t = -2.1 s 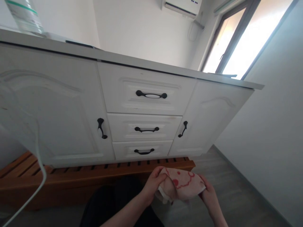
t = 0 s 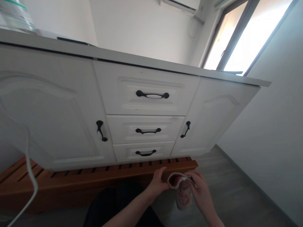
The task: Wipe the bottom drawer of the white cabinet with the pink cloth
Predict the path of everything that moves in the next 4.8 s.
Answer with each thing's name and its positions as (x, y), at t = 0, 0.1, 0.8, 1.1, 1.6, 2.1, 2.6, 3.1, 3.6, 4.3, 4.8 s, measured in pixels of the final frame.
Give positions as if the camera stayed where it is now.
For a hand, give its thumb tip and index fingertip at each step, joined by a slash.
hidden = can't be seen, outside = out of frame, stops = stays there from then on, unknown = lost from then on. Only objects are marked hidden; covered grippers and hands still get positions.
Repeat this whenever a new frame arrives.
pink patterned cloth: (181, 187) (182, 186) (184, 194) (179, 189) (181, 188) (179, 197) (193, 182) (179, 203) (179, 184) (192, 189) (171, 187)
left hand: (170, 187)/(166, 169) (177, 191)/(171, 168) (171, 181)/(177, 181) (172, 180)/(176, 181) (173, 179)/(177, 180) (177, 184)/(177, 164) (187, 197)/(190, 192) (181, 184)/(180, 185) (172, 181)/(170, 182) (179, 194)/(179, 166) (159, 188)/(157, 162)
right hand: (187, 178)/(184, 177) (189, 179)/(186, 177) (193, 187)/(188, 180) (191, 190)/(188, 187) (192, 193)/(194, 189) (182, 179)/(183, 183) (199, 158)/(200, 162) (198, 190)/(183, 192) (190, 185)/(192, 175) (207, 179)/(206, 179) (181, 188)/(170, 175)

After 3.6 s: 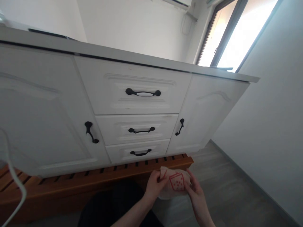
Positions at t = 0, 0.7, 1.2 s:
pink patterned cloth: (174, 183) (185, 187) (165, 186)
left hand: (167, 180)/(165, 181) (172, 194)/(172, 165) (153, 189)/(151, 162)
right hand: (185, 182)/(187, 172) (199, 176)/(199, 176) (175, 187)/(164, 174)

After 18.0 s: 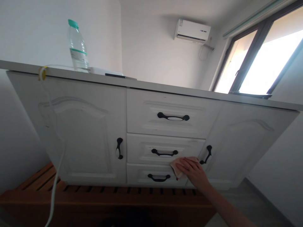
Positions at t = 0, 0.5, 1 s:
pink patterned cloth: (183, 166) (188, 218) (196, 225)
right hand: (188, 169)/(177, 164) (196, 226)/(187, 205) outside/(196, 214)

